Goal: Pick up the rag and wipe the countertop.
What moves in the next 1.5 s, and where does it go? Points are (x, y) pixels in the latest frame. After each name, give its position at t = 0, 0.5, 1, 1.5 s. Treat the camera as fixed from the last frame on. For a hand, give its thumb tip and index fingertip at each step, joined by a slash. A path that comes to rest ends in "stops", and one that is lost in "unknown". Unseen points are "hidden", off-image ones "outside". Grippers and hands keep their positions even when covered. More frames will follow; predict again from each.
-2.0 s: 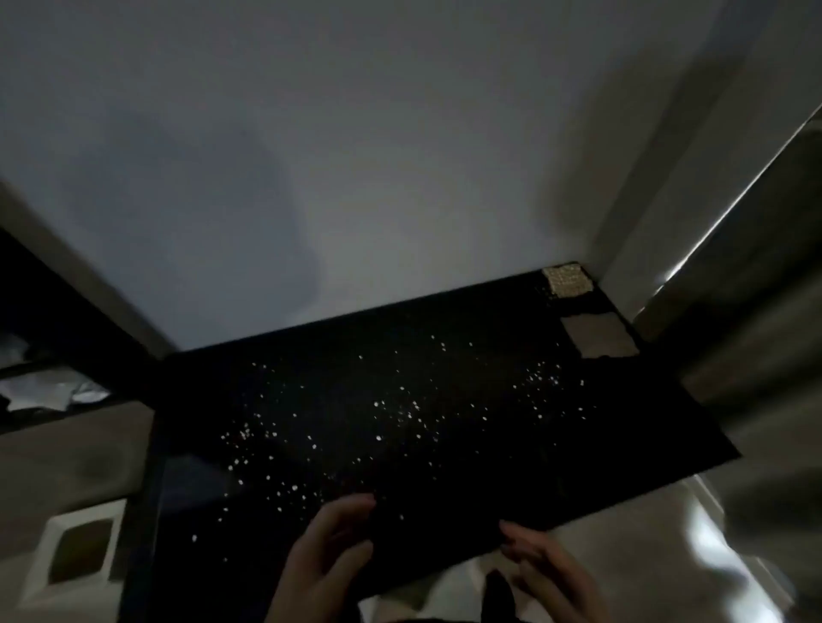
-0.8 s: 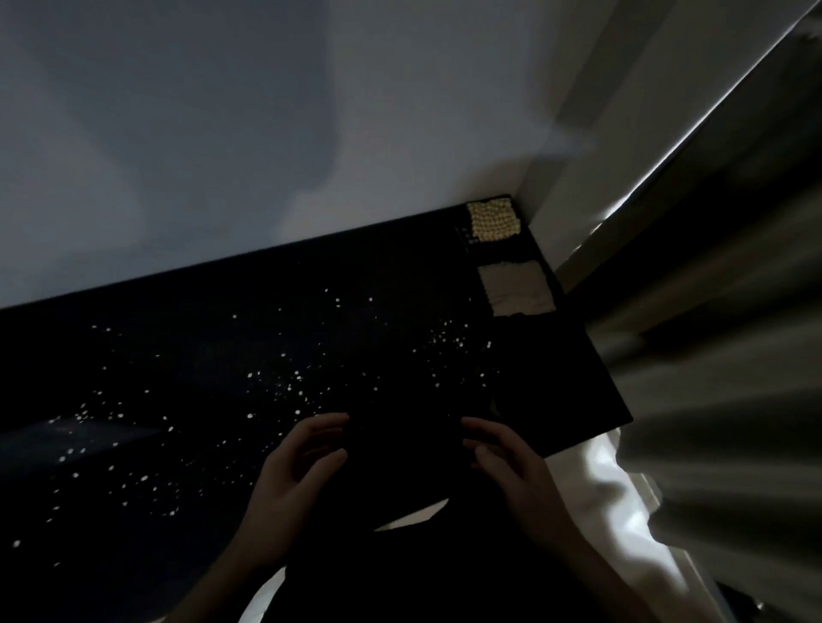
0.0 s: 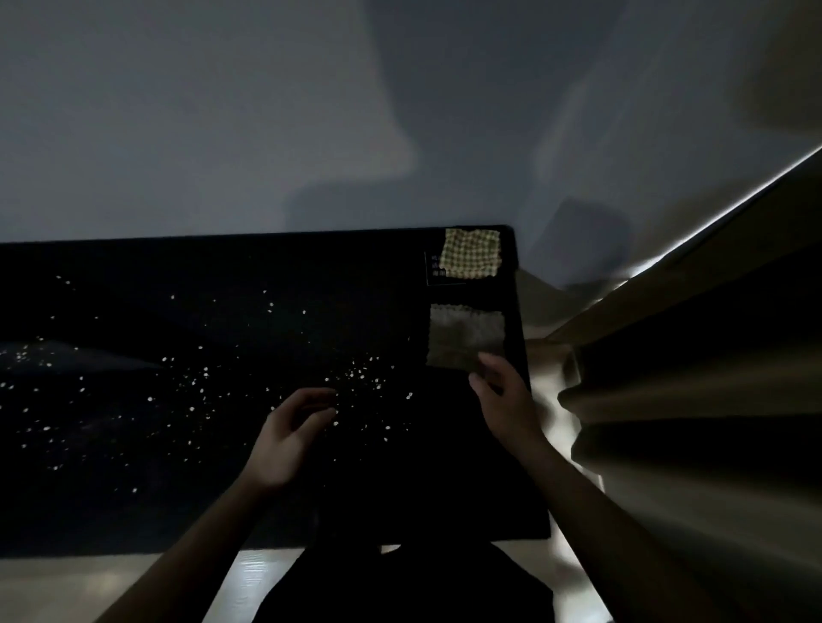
grey-brown rag: (465, 337) (455, 338) (283, 401) (47, 532)
left hand: (335, 410)/(338, 396) (358, 412)/(359, 393) (198, 457)/(227, 409) outside
right hand: (472, 378)/(476, 360) (470, 337)/(472, 338) (291, 388)/(282, 367) (40, 514)/(45, 506)

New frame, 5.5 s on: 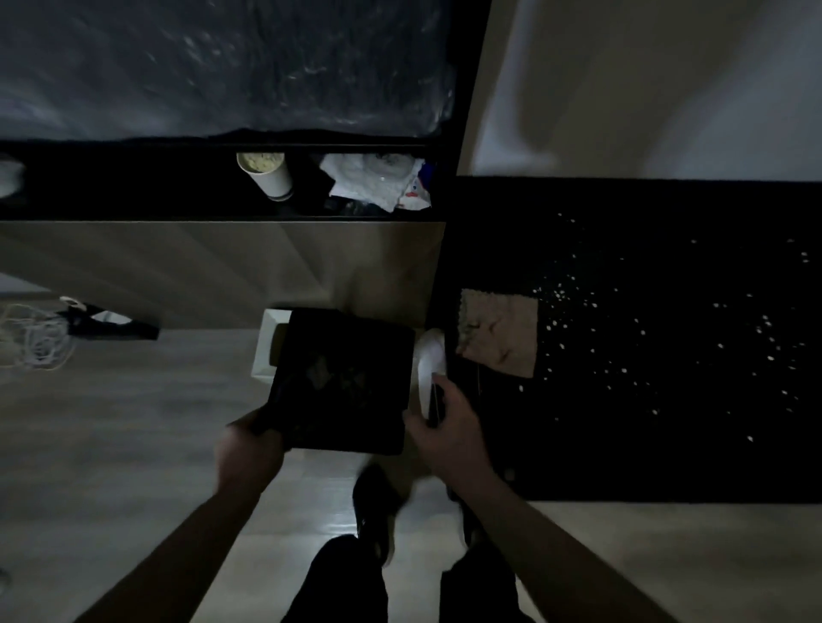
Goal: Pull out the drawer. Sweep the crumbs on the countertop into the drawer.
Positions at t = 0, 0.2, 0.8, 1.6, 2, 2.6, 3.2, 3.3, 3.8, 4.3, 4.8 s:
grey-brown rag: (498, 331) (498, 331) (498, 331) (500, 328) (617, 318) (638, 378) (507, 379) (458, 384) (574, 360) (601, 349) (457, 361)
black square drawer: (343, 382) (335, 401) (361, 447) (370, 417) (374, 413) (378, 408) (394, 390) (396, 390) (397, 392) (395, 386) (399, 384)
left hand: (275, 436)/(281, 414) (251, 464)/(261, 431) (297, 477)/(292, 466) (317, 447)/(307, 446) unknown
right hand: (400, 412)/(432, 376) (357, 417)/(403, 398) (431, 471)/(432, 450) (490, 367)/(486, 328) (649, 328)/(644, 324) (600, 395)/(634, 360) (504, 414)/(501, 361) (461, 416)/(453, 364) (576, 379)/(574, 348) (579, 376)/(590, 335) (467, 398)/(444, 358)

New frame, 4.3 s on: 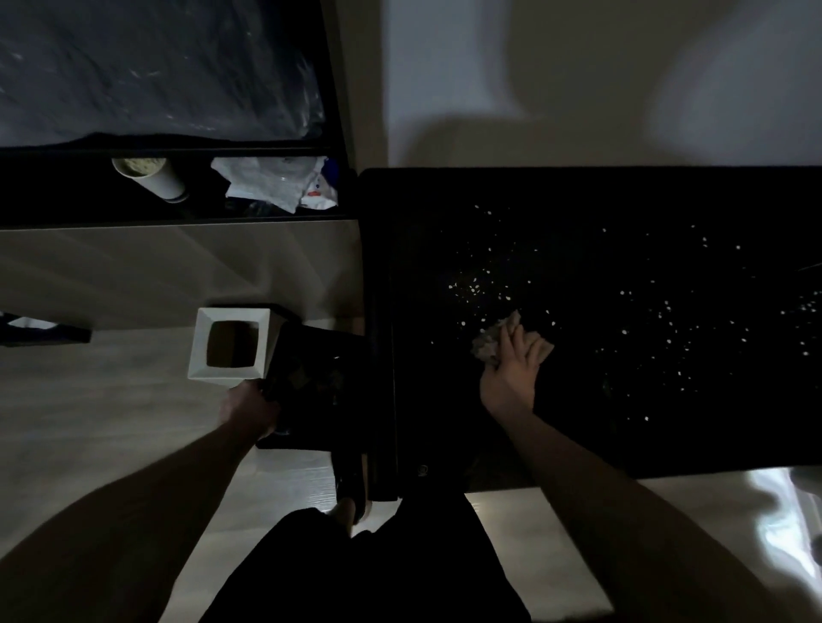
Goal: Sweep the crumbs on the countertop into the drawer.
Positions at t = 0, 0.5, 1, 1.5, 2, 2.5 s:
grey-brown rag: (511, 342) (368, 362) (457, 326) (516, 306) (341, 347) (511, 271)
black square drawer: (317, 388) (320, 386) (319, 377) (318, 369) (317, 361) (318, 341)
right hand: (489, 370)/(502, 328) (376, 401)/(356, 360) (466, 362)/(461, 311) (491, 336)/(513, 295) (354, 373)/(334, 340) (510, 306)/(512, 263)

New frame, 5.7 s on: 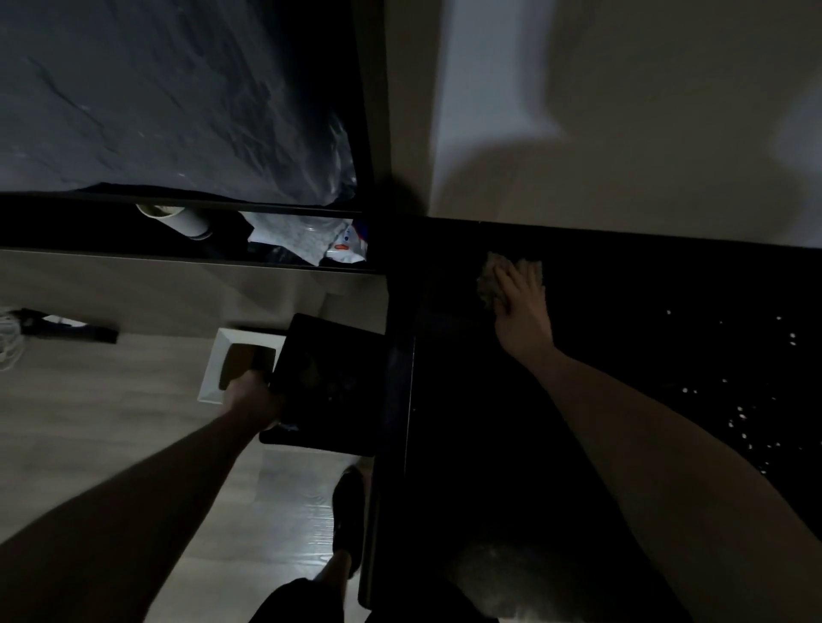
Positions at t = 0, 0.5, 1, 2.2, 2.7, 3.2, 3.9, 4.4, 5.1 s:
grey-brown rag: (509, 281) (339, 380) (584, 364) (492, 509) (482, 576) outside outside (791, 493) (670, 591)
black square drawer: (331, 384) (328, 388) (323, 405) (296, 491) (310, 599) outside outside outside outside
left hand: (280, 396)/(271, 395) (272, 401)/(264, 404) (268, 420)/(259, 422) (243, 529)/(236, 524) unknown
right hand: (501, 300)/(498, 269) (359, 396)/(338, 364) (568, 380)/(578, 352) (487, 537)/(484, 492) (508, 608)/(493, 564) outside outside (791, 514)/(780, 471) outside/(663, 605)

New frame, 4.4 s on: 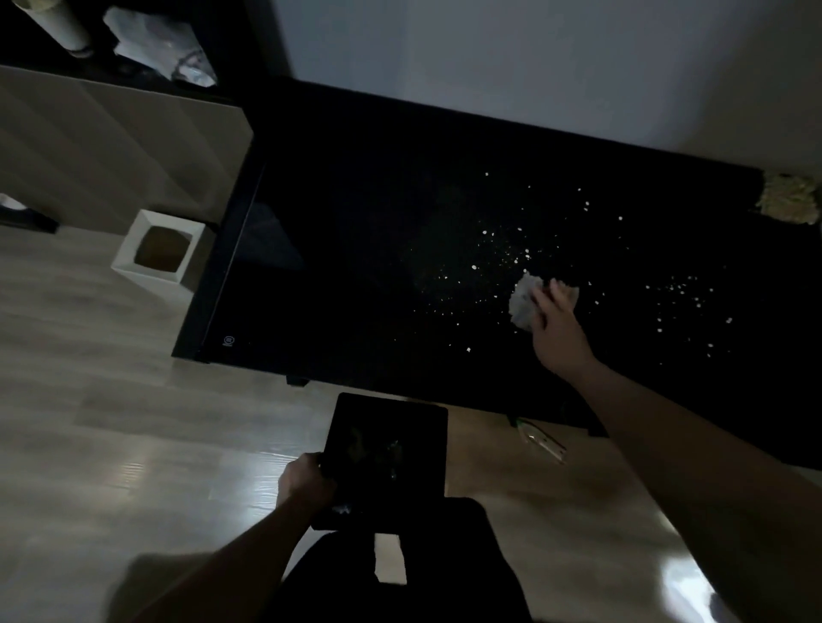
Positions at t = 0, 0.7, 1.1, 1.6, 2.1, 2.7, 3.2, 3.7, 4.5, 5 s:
grey-brown rag: (539, 301) (431, 370) (442, 374) (475, 263) (395, 422) (441, 239) (381, 255) (416, 416) (569, 220) (502, 297)
black square drawer: (384, 464) (407, 448) (407, 445) (406, 446) (401, 445) (399, 451) (396, 443) (396, 438) (452, 439) (472, 442)
left hand: (328, 476)/(332, 466) (346, 465)/(349, 454) (348, 459)/(353, 451) (342, 455)/(346, 448) (340, 454)/(345, 448) (335, 457)/(340, 447) (332, 452)/(337, 441) (338, 448)/(341, 448) (404, 463)/(406, 465) (420, 469)/(425, 464)
right hand: (534, 314)/(537, 287) (448, 399)/(422, 377) (465, 389)/(442, 366) (466, 289)/(459, 258) (411, 440)/(382, 431) (453, 255)/(435, 231) (389, 280)/(371, 262) (431, 438)/(405, 422) (572, 234)/(562, 211) (516, 323)/(493, 299)

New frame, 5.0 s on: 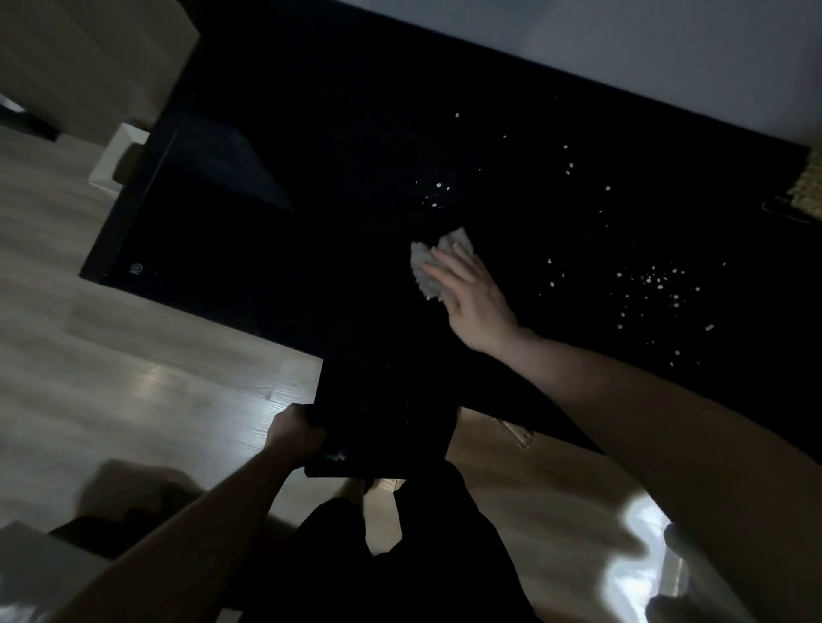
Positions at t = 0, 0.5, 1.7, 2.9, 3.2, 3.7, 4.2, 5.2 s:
grey-brown rag: (439, 262) (424, 368) (383, 413) (377, 375) (470, 234) (479, 141) (381, 316) (485, 154)
black square drawer: (384, 414) (380, 421) (372, 426) (369, 416) (373, 416) (372, 414) (372, 417) (371, 426)
left hand: (320, 432)/(328, 428) (322, 432)/(326, 436) (309, 438)/(316, 439) (310, 431)/(311, 434) (310, 434)/(311, 437) (314, 435)/(320, 430) (312, 440)/(316, 438) (307, 441)/(310, 437)
right hand: (451, 294)/(428, 263) (441, 391)/(419, 363) (396, 438)/(383, 403) (400, 392)/(371, 372) (485, 269)/(464, 229) (466, 169)/(469, 129) (398, 342)/(370, 314) (496, 172)/(485, 140)

